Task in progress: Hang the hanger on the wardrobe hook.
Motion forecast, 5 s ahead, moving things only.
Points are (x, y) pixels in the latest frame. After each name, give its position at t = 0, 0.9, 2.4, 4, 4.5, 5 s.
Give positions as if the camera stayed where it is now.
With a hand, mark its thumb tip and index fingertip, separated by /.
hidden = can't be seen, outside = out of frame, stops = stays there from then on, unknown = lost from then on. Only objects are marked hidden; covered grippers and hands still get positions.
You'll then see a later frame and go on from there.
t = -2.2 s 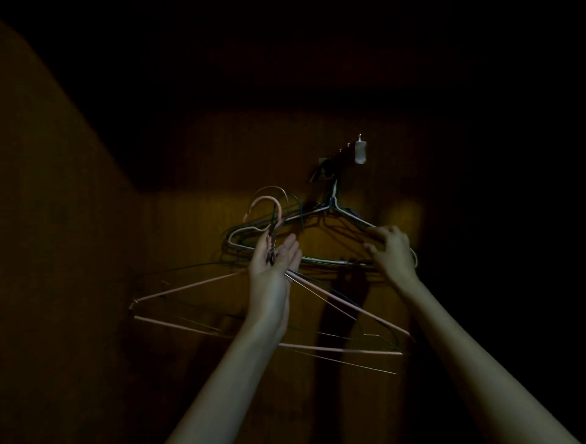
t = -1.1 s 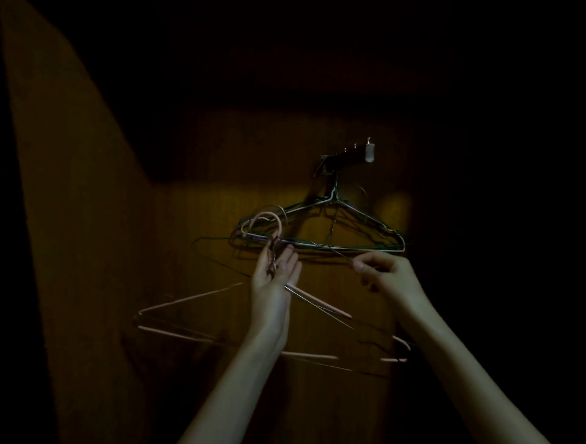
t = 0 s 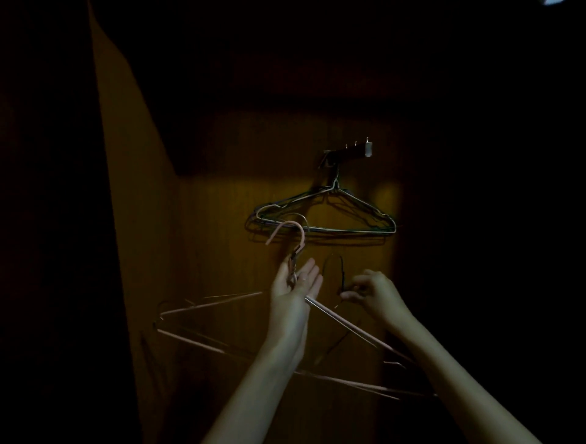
pink hanger: (288, 328) (319, 324) (301, 249) (310, 282) (341, 274) (344, 263)
thin silver wire hanger: (286, 331) (310, 324) (303, 249) hidden (311, 278) (309, 268)
dark green wire hanger: (334, 330) (335, 301) (330, 215) (333, 210) stops
left hand: (303, 275)/(298, 250) (326, 272)/(320, 249) (312, 208)/(306, 191) unknown
right hand: (342, 292)/(341, 287) (363, 277)/(363, 268) (366, 193)/(363, 192) (333, 257)/(334, 260) (360, 248)/(358, 247) (369, 248)/(361, 241)

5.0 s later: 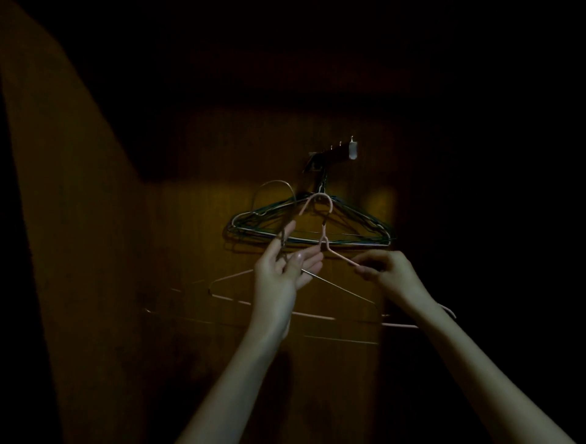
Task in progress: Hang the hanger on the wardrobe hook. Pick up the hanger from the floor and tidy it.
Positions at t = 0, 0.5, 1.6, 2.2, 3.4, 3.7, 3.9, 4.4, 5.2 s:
pink hanger: (328, 284) (344, 247) (323, 218) stops
thin silver wire hanger: (277, 298) (268, 289) (283, 256) (279, 269) (356, 228) (336, 217) (326, 216) (321, 221) (302, 232)
left hand: (300, 248)/(298, 222) (292, 244)/(285, 217) (299, 218)/(279, 186) (299, 223)/(276, 192) (301, 214)/(305, 200) (297, 206)/(295, 192) (290, 205)/(289, 193) (281, 223)/(283, 204) (494, 382)/(506, 337)
right hand: (357, 267)/(347, 258) (383, 227)/(377, 216) (349, 203)/(342, 199) (346, 217)/(340, 210) (412, 221)/(405, 212) (378, 209)/(372, 203) (362, 206)/(357, 202) (352, 219)/(349, 214) outside

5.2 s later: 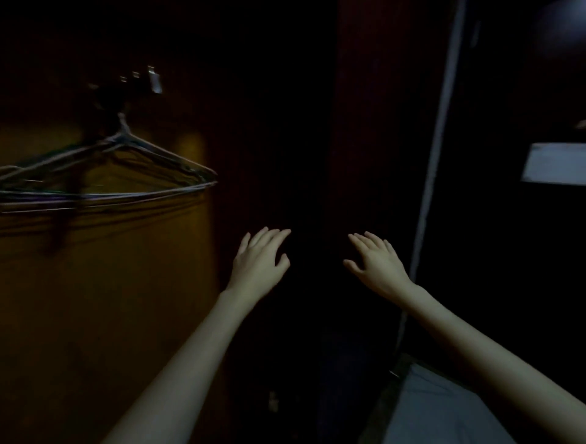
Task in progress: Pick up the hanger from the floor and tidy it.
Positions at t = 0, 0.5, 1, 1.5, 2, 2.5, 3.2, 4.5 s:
left hand: (285, 249)/(288, 222) (495, 273)/(499, 247) (531, 353)/(535, 334) outside outside outside outside outside
right hand: (345, 257)/(351, 229) (563, 291)/(569, 264) (585, 370)/outside outside outside outside outside outside

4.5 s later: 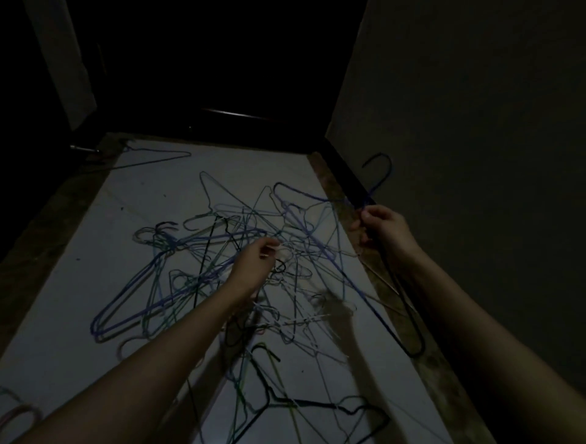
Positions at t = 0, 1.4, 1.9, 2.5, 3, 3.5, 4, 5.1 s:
blue hanger: (353, 245) (165, 265) (148, 266) (171, 248) (159, 240) (176, 273) (187, 277) (192, 258)
black hanger: (229, 270) (215, 278) (223, 277) (242, 264) (238, 252) (260, 266) (238, 264) (270, 221)
tangled bunch of purple, blue and green hangers: (174, 273) (174, 273) (183, 262) (213, 289) (206, 286) (222, 307) (198, 321) (193, 333)
left hand: (272, 253)/(277, 243) (188, 236)/(191, 229) (186, 220)/(191, 215) (209, 194)/(215, 192) (190, 197)/(197, 198) (205, 209)/(204, 206) (251, 218)/(230, 217) (207, 196)/(198, 190)
right hand: (362, 213)/(356, 214) (229, 281)/(240, 276) (239, 267)/(239, 271) (254, 247)/(254, 248) (250, 231)/(249, 233) (272, 248)/(271, 247) (240, 245)/(239, 243) (292, 187)/(295, 181)

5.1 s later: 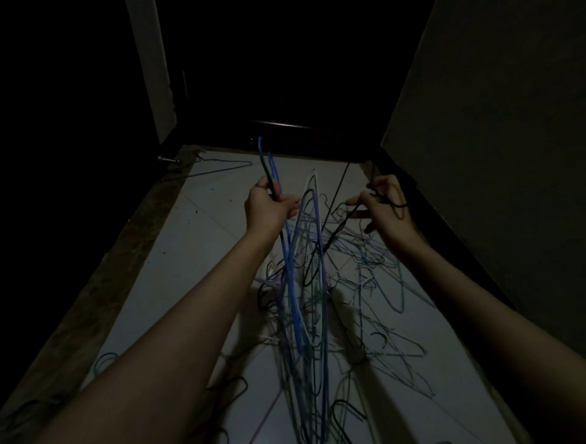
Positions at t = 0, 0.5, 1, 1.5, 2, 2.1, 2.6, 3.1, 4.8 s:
blue hanger: (287, 252) (276, 275) (289, 265) (305, 264) (294, 270) (290, 273) (275, 286) (281, 290) (287, 293)
black hanger: (343, 224) (379, 157) (387, 173) (390, 229) (369, 234) (367, 240) (359, 281) (366, 302) hidden
tangled bunch of purple, blue and green hangers: (309, 311) (294, 310) (323, 344) stops
left hand: (285, 199)/(280, 193) (308, 232)/(295, 227) (310, 228)/(310, 223) (307, 212)/(314, 216) (299, 218)/(304, 219) (302, 225)/(306, 219) (280, 233)/(287, 230) (288, 238)/(295, 235) (295, 240)/(301, 237)
right hand: (366, 192)/(370, 187) (395, 167)/(402, 160) (419, 147)/(413, 134) (412, 201)/(405, 195) (403, 229)/(404, 229) (400, 232)/(398, 238) (399, 249)/(389, 254) (394, 255)/(381, 248) unknown

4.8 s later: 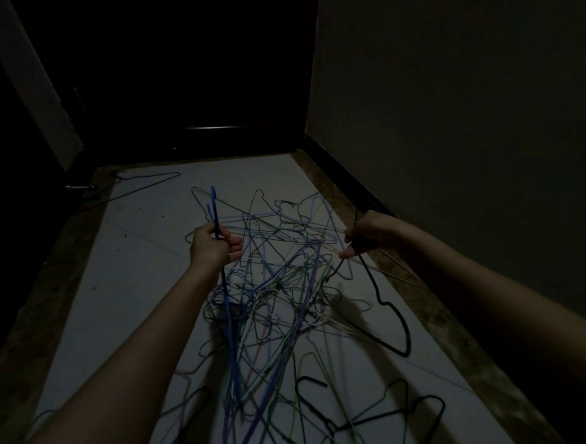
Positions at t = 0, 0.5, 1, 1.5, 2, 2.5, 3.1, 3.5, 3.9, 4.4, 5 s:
blue hanger: (225, 293) (232, 293) (237, 289) (260, 285) (188, 292) (155, 310) (157, 306) (171, 305) (168, 305) (161, 305) (150, 318)
black hanger: hidden (349, 297) (340, 279) (263, 267) (192, 293) (160, 311) (162, 306) (176, 305) (173, 305) (167, 305) (156, 318)
tangled bunch of purple, blue and green hangers: (270, 325) (270, 325) (270, 325) (270, 325) (270, 325) (245, 328) (242, 325) (249, 329) (248, 321) (248, 313) (261, 314)
left hand: (224, 240)/(227, 236) (228, 241)/(235, 240) (241, 247)/(244, 236) (261, 235)/(253, 214) (193, 235)/(199, 230) (164, 254)/(172, 248) (166, 248)/(175, 240) (183, 246)/(191, 240) (180, 246)/(189, 239) (172, 243)/(182, 238) (161, 257)/(172, 251)

